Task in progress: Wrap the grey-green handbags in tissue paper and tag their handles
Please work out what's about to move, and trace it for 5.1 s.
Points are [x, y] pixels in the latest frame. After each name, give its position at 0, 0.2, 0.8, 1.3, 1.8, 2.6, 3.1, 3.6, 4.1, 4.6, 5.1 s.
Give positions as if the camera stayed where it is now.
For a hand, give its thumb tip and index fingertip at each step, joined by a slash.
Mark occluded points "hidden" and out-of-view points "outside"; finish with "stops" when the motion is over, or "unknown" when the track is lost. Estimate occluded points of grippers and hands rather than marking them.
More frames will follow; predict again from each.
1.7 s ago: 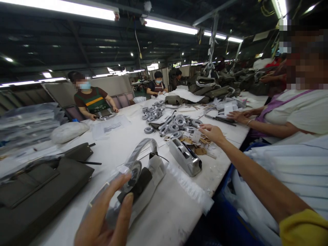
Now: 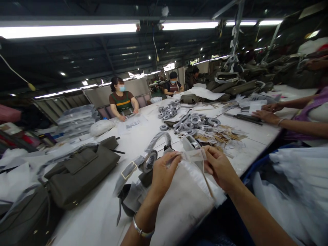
hang tag with string: [195, 156] [192, 159] [188, 164] [189, 170] [180, 165] [183, 174] [189, 172] [184, 182] [176, 180] [167, 185] [139, 195]
left hand: [179, 157]/[181, 155] [178, 157]/[179, 154] [177, 156]/[177, 152] [187, 161]/[190, 154] [178, 158]/[179, 151] [185, 168]/[181, 157] [190, 184]/[188, 172] [185, 170]/[185, 165] [174, 161]/[176, 159] [150, 175]/[153, 168] [122, 178]/[128, 179]
right hand: [201, 150]/[200, 156] [200, 150]/[197, 149] [190, 161]/[186, 153] [189, 160]/[185, 156] [186, 171]/[189, 163] [187, 167]/[186, 168] [191, 160]/[192, 161] [186, 169]/[184, 160] [177, 186]/[177, 166] [162, 182]/[159, 181] [129, 182]/[130, 188]

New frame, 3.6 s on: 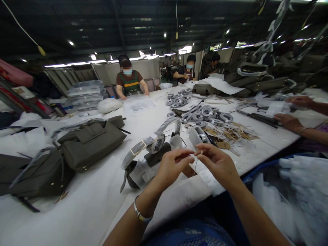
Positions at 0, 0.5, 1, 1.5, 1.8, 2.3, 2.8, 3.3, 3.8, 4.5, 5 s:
tissue-wrapped grey-green handbag: [150, 164] [150, 164] [150, 164] [145, 161] [142, 161] [138, 161] [138, 161] [138, 161] [149, 165] [159, 161] [150, 105]
hang tag with string: [190, 168] [182, 165] [173, 168] [145, 172] [143, 171] [140, 180] [135, 173] [127, 159] [118, 173] [135, 196] [133, 185]
left hand: [195, 158]/[196, 153] [186, 147]/[187, 146] [162, 155]/[164, 150] [131, 154]/[135, 156] [132, 154]/[133, 157] [110, 150]/[116, 146] [120, 156]/[120, 144] [118, 167]/[117, 146] [109, 177]/[102, 161] [143, 218]/[144, 209] [111, 194]/[108, 181]
right hand: [196, 156]/[195, 148] [182, 171]/[184, 153] [170, 164]/[166, 163] [137, 158]/[137, 164] [136, 155]/[136, 159] [137, 176]/[138, 163] [135, 174]/[127, 173] [123, 162]/[119, 160] [133, 157]/[128, 148] [135, 153]/[131, 146] [169, 169]/[164, 165]

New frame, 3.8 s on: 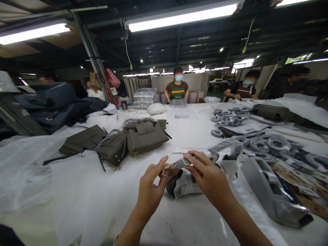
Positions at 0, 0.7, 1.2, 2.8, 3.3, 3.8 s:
tissue-wrapped grey-green handbag: [194, 178] [195, 178] [195, 119] stops
hang tag with string: [170, 172] [183, 203] [179, 190] hidden hidden hidden
grey-green handbag with gold clasp: [146, 137] [146, 137] [146, 137] [146, 137] [146, 138] [171, 145]
left hand: [167, 172]/[167, 156] [191, 234]/[204, 226] [162, 188]/[159, 175] [169, 121]/[166, 116] [138, 119]/[135, 119] [187, 113]/[183, 118]
right hand: [189, 165]/[185, 153] [191, 161]/[187, 152] [221, 196]/[214, 188] unknown

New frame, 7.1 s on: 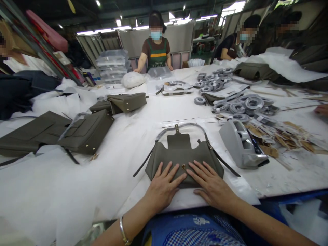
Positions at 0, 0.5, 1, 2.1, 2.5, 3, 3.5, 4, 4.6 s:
white tissue paper sheet: hidden hidden hidden [120, 157] [121, 155] [153, 147] [177, 161] [181, 161] [184, 161]
left hand: [179, 188]/[186, 175] [175, 182]/[183, 169] [180, 182]/[183, 169] [179, 182]/[181, 169] [179, 182]/[181, 168] [180, 181]/[182, 168] [175, 178]/[177, 166] [175, 182]/[179, 171] [181, 165]/[184, 153]
right hand: [197, 186]/[187, 171] [193, 186]/[184, 164] [181, 164]/[183, 164] [137, 143]/[123, 144] [130, 145]/[124, 141] [185, 140]/[172, 142] [187, 165]/[193, 162] [183, 170]/[175, 156] [185, 169]/[179, 155]

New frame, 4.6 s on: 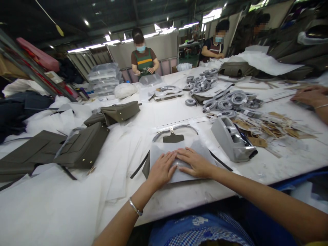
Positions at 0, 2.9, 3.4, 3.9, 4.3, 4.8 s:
grey-green handbag with gold clasp: [177, 157] hidden hidden [178, 166] [178, 166] [178, 161]
white tissue paper sheet: [178, 162] hidden hidden [176, 162] [186, 166] [180, 167]

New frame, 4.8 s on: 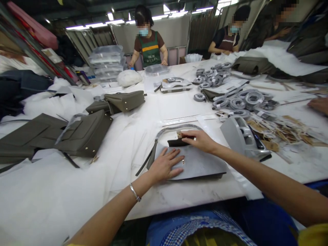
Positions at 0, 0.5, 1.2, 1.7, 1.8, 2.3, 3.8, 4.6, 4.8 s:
left hand: [183, 171]/[184, 158] [180, 174]/[179, 160] [180, 181]/[190, 176] [179, 181]/[189, 176] [178, 179]/[187, 173] [179, 180]/[188, 175] stops
right hand: [183, 139]/[178, 133] [193, 163]/[181, 160] [192, 163]/[182, 162] [188, 168]/[181, 162] [188, 169]/[181, 162] [186, 169]/[181, 157] [184, 158]/[184, 160] [184, 161]/[183, 163] [181, 162]/[181, 164]

